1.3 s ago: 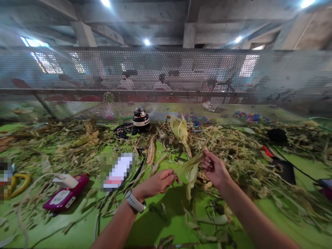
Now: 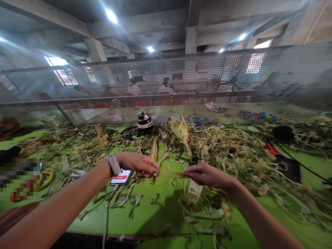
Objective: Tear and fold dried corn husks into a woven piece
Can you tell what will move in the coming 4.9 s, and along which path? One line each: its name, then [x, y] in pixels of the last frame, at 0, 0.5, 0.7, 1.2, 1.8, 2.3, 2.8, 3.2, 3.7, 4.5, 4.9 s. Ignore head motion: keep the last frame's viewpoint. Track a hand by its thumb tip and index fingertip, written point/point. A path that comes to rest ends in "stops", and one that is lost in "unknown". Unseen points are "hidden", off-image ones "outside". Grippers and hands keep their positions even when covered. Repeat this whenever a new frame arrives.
pale green corn husk strip: [171, 174] [165, 177] [165, 177] [175, 152] [170, 163] [169, 157] [162, 147] [152, 144] [150, 145] [160, 148] [159, 145]
broad pale corn husk leaf: [193, 190] [193, 190] [193, 190] [193, 190] [193, 190] [193, 190] [193, 188] [181, 164] [169, 160] [171, 161] [171, 161]
left hand: [161, 173]/[154, 179] [151, 175]/[145, 181] [150, 176]/[143, 182] [152, 144]/[154, 148] [177, 168]/[179, 168] [169, 155]/[170, 154] [162, 151]/[161, 151] [156, 149]/[155, 149] [155, 149]/[154, 149] [160, 153]/[161, 152] [156, 152]/[156, 150]
right hand: [188, 175]/[184, 181] [186, 181]/[180, 185] [186, 182]/[185, 190] [182, 166]/[184, 169] [174, 171]/[178, 176] [174, 170]/[174, 175] [204, 183]/[189, 173] [191, 159]/[188, 158] [184, 156]/[185, 158] [187, 150]/[192, 154] [183, 164]/[179, 152]

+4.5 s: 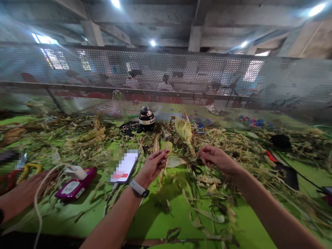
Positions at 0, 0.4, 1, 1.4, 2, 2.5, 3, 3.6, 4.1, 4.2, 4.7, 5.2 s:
pale green corn husk strip: [167, 147] [166, 145] [170, 147] [171, 148] [170, 147] [171, 147] [171, 147] [169, 146] [153, 138] [152, 137] [152, 137] [160, 142]
left hand: [167, 153]/[167, 152] [163, 151]/[163, 150] [166, 154]/[165, 152] [167, 154]/[167, 153] [167, 153]/[167, 153] [167, 155]/[167, 154] [168, 155]/[168, 154] [166, 153]/[166, 152] [152, 144]/[151, 144] [152, 144]/[151, 143] [153, 144]/[153, 143] [162, 148]/[160, 147]
right hand: [198, 153]/[201, 157] [193, 166]/[187, 154] [223, 191]/[223, 197] [204, 192]/[206, 195] [208, 154]/[209, 158] [210, 157]/[209, 160] [215, 160]/[217, 162] [210, 152]/[211, 156] [179, 141]/[178, 142] [171, 141]/[170, 140] [173, 117]/[173, 120] [198, 133]/[201, 134]

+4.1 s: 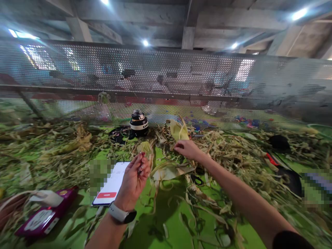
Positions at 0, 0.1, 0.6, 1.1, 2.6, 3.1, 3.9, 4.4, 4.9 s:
pale green corn husk strip: [145, 149] [145, 148] [144, 148] [153, 154] [173, 153] [156, 140] [182, 160] [174, 156] [180, 164]
thin corn husk tying strand: hidden hidden hidden hidden hidden [229, 156] [189, 172] [186, 154] [185, 163]
left hand: [145, 157]/[144, 156] [144, 157]/[144, 156] [146, 156]/[145, 155] [156, 161]/[154, 160] [162, 165]/[162, 166] [139, 154]/[136, 154] [184, 168]/[182, 167] [174, 163]/[172, 163] [183, 175]/[181, 174]
right hand: [176, 148]/[175, 149] [166, 148]/[166, 147] [168, 123]/[168, 125] [198, 143]/[201, 144] [220, 157]/[219, 160] [233, 161]/[230, 157] [190, 171]/[193, 172] [204, 158]/[205, 161] [190, 165]/[191, 167]

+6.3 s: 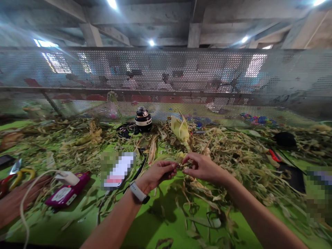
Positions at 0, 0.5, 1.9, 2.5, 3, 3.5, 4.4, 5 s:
pale green corn husk strip: [181, 160] [180, 160] [181, 162] [181, 162] [181, 162] [200, 191] [181, 167] [177, 158]
thin corn husk tying strand: [182, 165] [181, 165] [181, 167] [181, 167] [181, 167] [189, 177] [182, 169] [173, 167]
left hand: [179, 167]/[177, 168] [179, 167]/[178, 167] [179, 172]/[181, 176] [178, 171]/[180, 175] [179, 173]/[180, 176] [190, 189]/[190, 195] [176, 172]/[178, 179] [168, 161]/[170, 165]
right hand: [185, 171]/[184, 166] [186, 167]/[184, 162] [183, 164]/[186, 168] [184, 164]/[188, 168] [185, 164]/[189, 167] [189, 170]/[191, 170] [188, 169]/[185, 172] [177, 170]/[177, 175]

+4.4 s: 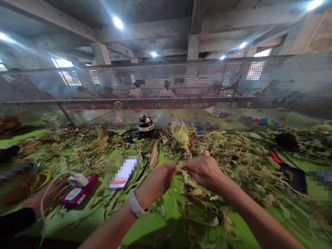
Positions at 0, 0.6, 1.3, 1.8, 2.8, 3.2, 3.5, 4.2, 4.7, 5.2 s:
pale green corn husk strip: [179, 168] [175, 159] [177, 156] [177, 161] [177, 161] [174, 160] [175, 164] [180, 170] [179, 172] [180, 177]
thin corn husk tying strand: [179, 169] [171, 168] [172, 170] [175, 168] [172, 168] [172, 168] [176, 171] [184, 180] stops
left hand: [174, 172]/[177, 179] [167, 162]/[169, 167] [172, 165]/[171, 169] [174, 166]/[173, 166] [174, 168]/[173, 170] [173, 171]/[172, 165] [176, 175]/[180, 175] [186, 194]/[187, 194] [184, 184]/[180, 183] [186, 181]/[182, 189]
right hand: [185, 169]/[183, 172] [174, 169]/[175, 175] [175, 174]/[176, 180] [179, 166]/[185, 173] [172, 174]/[174, 181] [175, 166]/[178, 173] [176, 167]/[181, 174] [178, 163]/[179, 166] [180, 167]/[182, 169] [181, 176]/[179, 176]

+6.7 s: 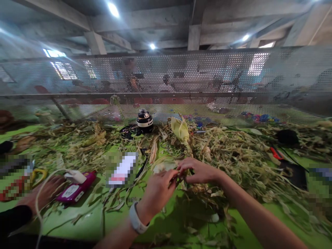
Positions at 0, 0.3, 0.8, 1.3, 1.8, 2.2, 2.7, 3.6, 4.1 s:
pale green corn husk strip: [179, 174] [181, 173] [181, 168] [186, 172] [186, 182] [185, 172] [181, 173] [182, 173] [185, 173]
thin corn husk tying strand: [181, 177] [181, 174] [180, 169] [186, 175] [185, 184] [182, 186] [179, 182] [180, 182] [181, 186]
left hand: [174, 180]/[180, 175] [175, 179]/[181, 174] [175, 178]/[181, 174] [181, 192]/[187, 191] [182, 185]/[182, 188] [182, 188]/[181, 193] [178, 187]/[177, 181] [182, 186]/[179, 181] [180, 185]/[182, 181]
right hand: [185, 179]/[180, 180] [181, 175]/[175, 178] [182, 170]/[180, 172] [190, 166]/[189, 171] [184, 173]/[187, 176] [185, 185]/[187, 188] [182, 176]/[185, 179] [181, 178]/[184, 181] [186, 193]/[183, 197]

